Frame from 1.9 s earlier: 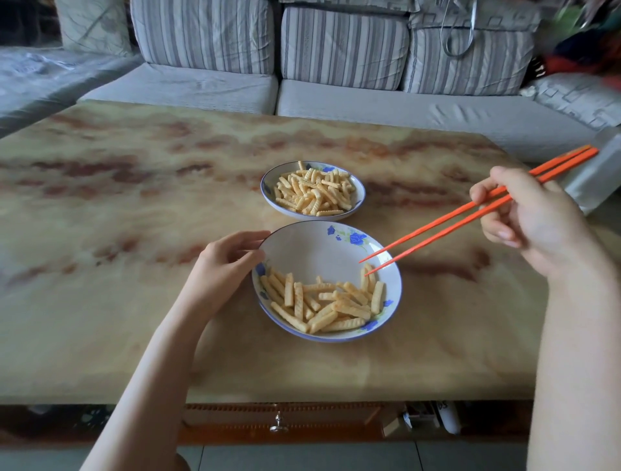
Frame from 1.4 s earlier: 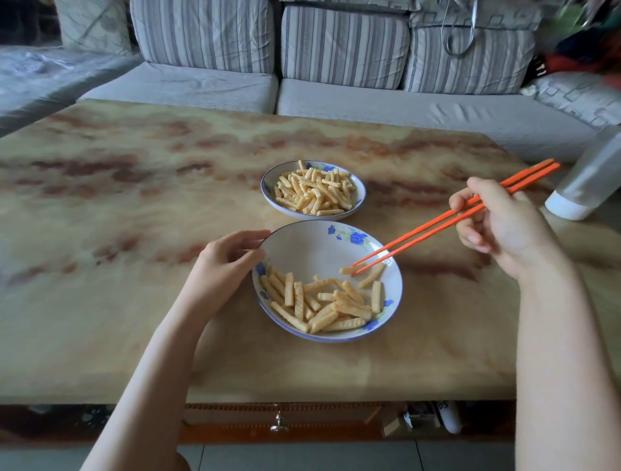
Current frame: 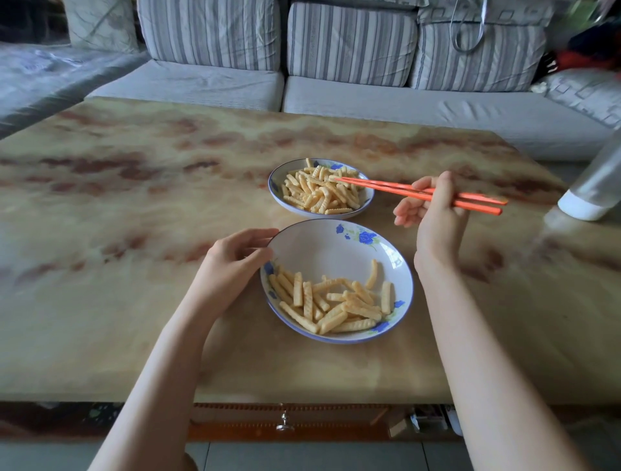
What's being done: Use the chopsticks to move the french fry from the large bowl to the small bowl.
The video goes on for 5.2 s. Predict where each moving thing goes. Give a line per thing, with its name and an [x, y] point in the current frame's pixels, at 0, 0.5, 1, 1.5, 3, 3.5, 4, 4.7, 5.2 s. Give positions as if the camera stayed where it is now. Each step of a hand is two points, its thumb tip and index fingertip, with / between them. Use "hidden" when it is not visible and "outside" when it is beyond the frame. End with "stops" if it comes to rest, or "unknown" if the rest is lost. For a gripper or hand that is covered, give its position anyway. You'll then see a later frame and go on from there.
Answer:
pair of orange chopsticks: [423, 193] [477, 196] [486, 217] [470, 218] [493, 214] [490, 225] [467, 228] [441, 193] [403, 185]
french fry: [386, 297] [386, 297] [386, 297] [386, 297] [386, 297] [386, 297] [366, 293] [340, 197] [321, 179]
right hand: [443, 177]/[414, 192] [500, 167]/[479, 188] [504, 182]/[494, 209] [487, 184]/[479, 209] [505, 169]/[490, 205] [497, 185]/[487, 218] [478, 186]/[475, 217] [467, 178]/[447, 189] [429, 166]/[399, 183]

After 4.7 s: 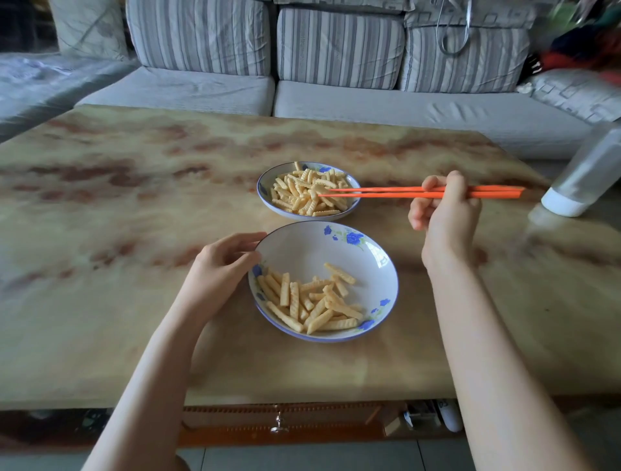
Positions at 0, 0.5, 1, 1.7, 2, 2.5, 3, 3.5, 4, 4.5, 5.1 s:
pair of orange chopsticks: [423, 193] [386, 186] [410, 190] [452, 229] [449, 222] [421, 184] [362, 169] [423, 205] [450, 227] [466, 193] [372, 165]
french fry: [325, 199] [306, 182] hidden hidden hidden hidden hidden hidden hidden hidden hidden
french fry: [340, 273] [340, 273] [340, 273] [338, 273] [335, 256] [309, 180] hidden hidden hidden hidden hidden
french fry: hidden hidden hidden hidden [343, 285] [343, 285] [343, 285] [343, 285] [343, 285] [333, 218] [290, 178]
right hand: [448, 178]/[428, 189] [411, 167]/[382, 185] [431, 157]/[407, 186] [462, 188]/[442, 226] [470, 184]/[446, 218] [450, 163]/[421, 183] [383, 146]/[357, 168] [444, 164]/[424, 198] [460, 181]/[448, 219] [489, 158]/[468, 186] [392, 141]/[366, 166]

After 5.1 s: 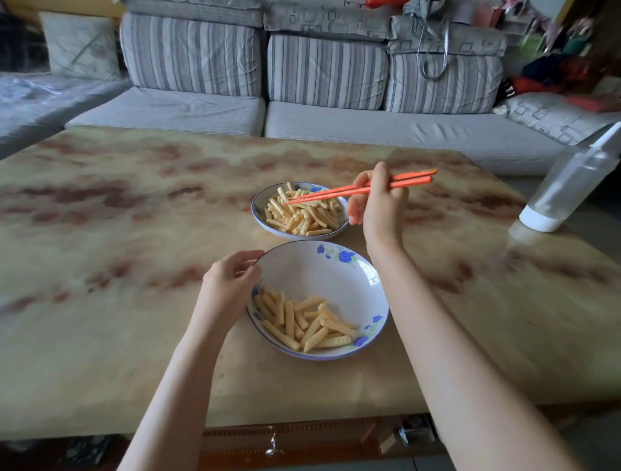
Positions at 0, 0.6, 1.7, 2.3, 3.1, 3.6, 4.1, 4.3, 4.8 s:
pair of orange chopsticks: [362, 188] [386, 200] [367, 232] [378, 194] [386, 213] [358, 245] [380, 228] [392, 214] [367, 192]
french fry: [269, 302] [269, 302] [274, 297] [297, 203] hidden hidden hidden hidden hidden
french fry: hidden hidden hidden [270, 303] [270, 303] [268, 303] [281, 265] [287, 236] [286, 206]
right hand: [379, 166]/[356, 189] [403, 172]/[380, 201] [381, 190]/[372, 228] [401, 171]/[375, 192] [402, 176]/[383, 211] [363, 201]/[354, 243] [403, 195]/[387, 222] [418, 188]/[400, 209] [387, 172]/[365, 190]

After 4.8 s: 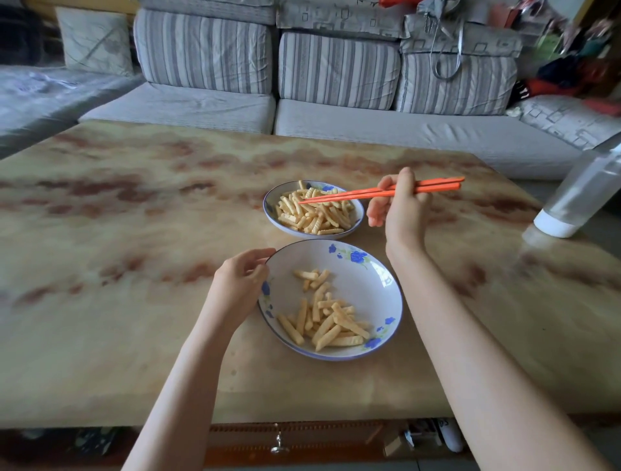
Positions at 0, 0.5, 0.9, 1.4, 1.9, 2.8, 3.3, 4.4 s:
pair of orange chopsticks: [382, 192] [395, 194] [407, 221] [404, 222] [384, 189] [415, 230] [402, 237] [389, 187]
french fry: [307, 275] [307, 275] [307, 275] [302, 257] [306, 202] hidden hidden hidden
french fry: hidden hidden hidden [314, 281] [314, 281] [314, 281] [304, 281] [314, 194]
right hand: [404, 173]/[381, 190] [418, 172]/[391, 193] [419, 182]/[401, 220] [420, 187]/[402, 222] [405, 165]/[378, 191] [432, 197]/[411, 227] [417, 202]/[400, 232] [410, 169]/[385, 185]

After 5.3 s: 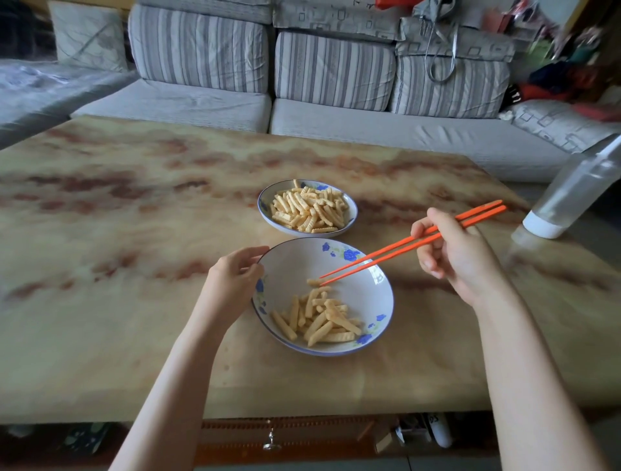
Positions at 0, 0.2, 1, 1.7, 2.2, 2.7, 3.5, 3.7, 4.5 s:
pair of orange chopsticks: [414, 242] [412, 241] [391, 194] [420, 215] [420, 236] [410, 239] [393, 190] [407, 197] [420, 245]
french fry: [317, 283] [315, 277] [316, 184] hidden hidden hidden hidden hidden hidden
french fry: hidden [316, 292] [316, 292] [316, 292] [316, 292] [311, 281] [310, 193] hidden hidden
right hand: [430, 210]/[415, 236] [430, 208]/[416, 233] [414, 181]/[386, 194] [442, 187]/[420, 210] [435, 199]/[421, 229] [427, 204]/[418, 230] [414, 174]/[390, 188] [432, 180]/[406, 195] [431, 204]/[422, 237]

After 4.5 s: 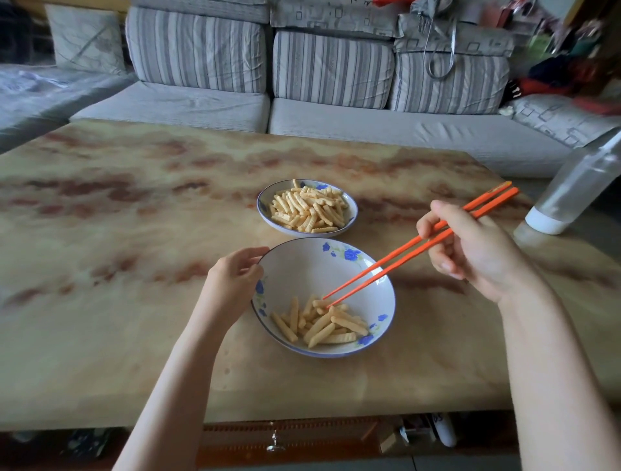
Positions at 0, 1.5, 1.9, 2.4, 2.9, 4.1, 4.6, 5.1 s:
pair of orange chopsticks: [421, 244] [416, 218] [409, 242] [397, 244] [412, 202] [430, 225] [416, 247] [414, 240]
french fry: hidden [310, 302] [310, 302] [308, 296] [316, 206] hidden hidden hidden
french fry: hidden hidden hidden [319, 308] [319, 308] [319, 308] [318, 309] [311, 284]
right hand: [431, 202]/[423, 235] [437, 187]/[416, 212] [421, 201]/[410, 232] [412, 205]/[404, 234] [437, 185]/[423, 197] [445, 184]/[432, 217] [427, 205]/[419, 236] [430, 202]/[421, 229]

